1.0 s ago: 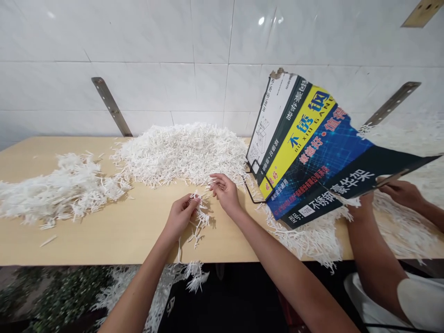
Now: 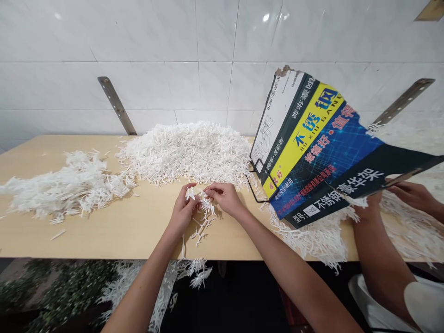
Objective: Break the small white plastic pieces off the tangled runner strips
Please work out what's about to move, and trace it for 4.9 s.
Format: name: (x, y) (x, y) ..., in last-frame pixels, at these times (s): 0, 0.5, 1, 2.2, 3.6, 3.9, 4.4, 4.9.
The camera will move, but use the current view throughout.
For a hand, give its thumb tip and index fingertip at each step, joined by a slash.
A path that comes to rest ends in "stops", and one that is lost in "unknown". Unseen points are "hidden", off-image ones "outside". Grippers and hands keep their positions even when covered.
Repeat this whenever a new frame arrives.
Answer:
left hand: (200, 195)/(197, 185) (204, 199)/(200, 184) (208, 201)/(206, 186) (204, 196)/(200, 208) (207, 200)/(201, 211) (208, 199)/(205, 210) (206, 197)/(203, 207) (204, 197)/(200, 196)
right hand: (205, 190)/(203, 192) (199, 196)/(199, 196) (215, 181)/(216, 190) (204, 189)/(198, 185) (217, 177)/(210, 176) (206, 188)/(210, 201) (213, 180)/(205, 187) (203, 188)/(200, 186)

